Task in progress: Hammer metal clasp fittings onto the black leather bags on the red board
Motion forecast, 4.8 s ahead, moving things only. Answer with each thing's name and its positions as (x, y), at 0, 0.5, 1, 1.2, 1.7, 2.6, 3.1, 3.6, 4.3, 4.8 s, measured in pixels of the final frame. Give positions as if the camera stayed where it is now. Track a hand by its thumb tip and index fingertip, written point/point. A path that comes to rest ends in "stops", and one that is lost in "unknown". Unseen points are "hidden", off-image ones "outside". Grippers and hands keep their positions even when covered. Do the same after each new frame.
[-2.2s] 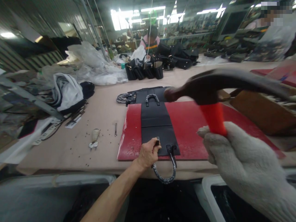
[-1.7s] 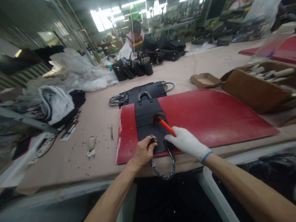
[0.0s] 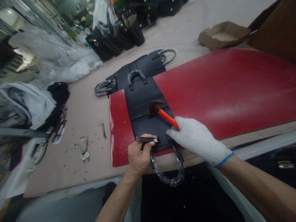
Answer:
claw hammer with orange and black handle: (170, 119) (169, 119) (169, 120) (172, 118) (192, 144) (182, 117) (168, 117) stops
flat dark metal chisel: (146, 139) (150, 137) (152, 139) (154, 139) (156, 141) (155, 139) (151, 138) (120, 145) (92, 152) (92, 152)
thin silver metal punch: (104, 131) (104, 131) (104, 131) (104, 131) (104, 131) (104, 131) (104, 131) (104, 131) (119, 133) (139, 136)
left hand: (152, 140)/(153, 138) (154, 139)/(157, 137) (156, 139)/(159, 138) (157, 140)/(160, 139) (158, 140)/(161, 138) (158, 140)/(160, 139) (154, 138)/(154, 136) unknown
right hand: (170, 130)/(176, 129) (170, 130)/(176, 129) (170, 129)/(175, 129) (171, 125)/(178, 131) (211, 153)/(222, 158) (188, 131)/(194, 136) (169, 129)/(174, 127) stops

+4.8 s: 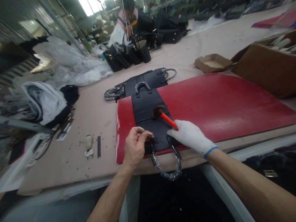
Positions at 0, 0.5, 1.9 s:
thin silver metal punch: (146, 133) (151, 135) (156, 137)
left hand: (146, 131)/(143, 132) (153, 135)/(152, 134) (157, 139)/(161, 140)
right hand: (169, 131)/(174, 131) (170, 131)/(175, 130) (177, 126)/(184, 135)

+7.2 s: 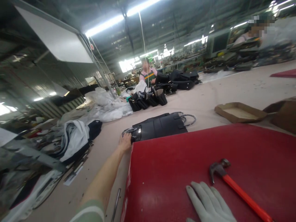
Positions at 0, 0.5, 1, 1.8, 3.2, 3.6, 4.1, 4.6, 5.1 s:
punch wrapped in white tape: hidden (90, 202) (90, 202) (90, 202) hidden outside outside outside outside
black leather bag panel with handles and clasp: (159, 126) (162, 124) (173, 165) (172, 179) stops
left hand: (131, 141)/(134, 137) (126, 128)/(129, 128) outside outside unknown

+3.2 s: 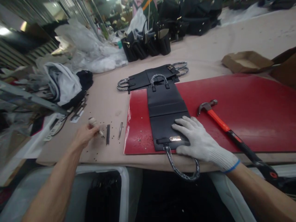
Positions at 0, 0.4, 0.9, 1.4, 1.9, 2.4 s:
punch wrapped in white tape: hidden (133, 134) (143, 139) (147, 141) (148, 142) (147, 144)

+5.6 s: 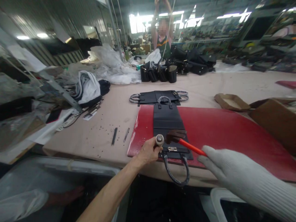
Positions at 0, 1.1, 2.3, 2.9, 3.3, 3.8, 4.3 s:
claw hammer with orange and black handle: (194, 149) (211, 148) (211, 148) (211, 148) (211, 148) (205, 147) (210, 144)
punch wrapped in white tape: (160, 141) (161, 143) (188, 141) (189, 143) (191, 145) (192, 142) (193, 143)
left hand: (160, 146)/(161, 144) (158, 147)/(159, 143) (184, 150)/(184, 146) (184, 150)/(185, 146) (185, 152)/(186, 147) (186, 150)/(186, 145) (187, 150)/(188, 146)
right hand: (198, 154)/(202, 158) (191, 157)/(189, 149) (193, 156)/(192, 143) (192, 157)/(191, 143) (213, 154)/(215, 146) (212, 154)/(211, 149) (213, 148)/(211, 146)

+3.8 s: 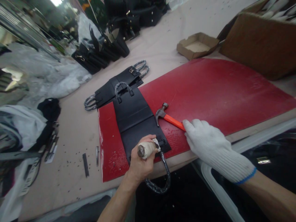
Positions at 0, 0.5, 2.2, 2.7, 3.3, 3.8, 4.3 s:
claw hammer with orange and black handle: (180, 126) (183, 119) (208, 125) (196, 123) (186, 122) stops
punch wrapped in white tape: (148, 149) (148, 150) (152, 147) (119, 149) (84, 152) (79, 147) (75, 154)
left hand: (155, 148)/(154, 143) (156, 148)/(156, 143) (159, 146)/(160, 144) unknown
right hand: (189, 131)/(187, 124) (186, 125)/(185, 122) (206, 138)/(213, 140) unknown

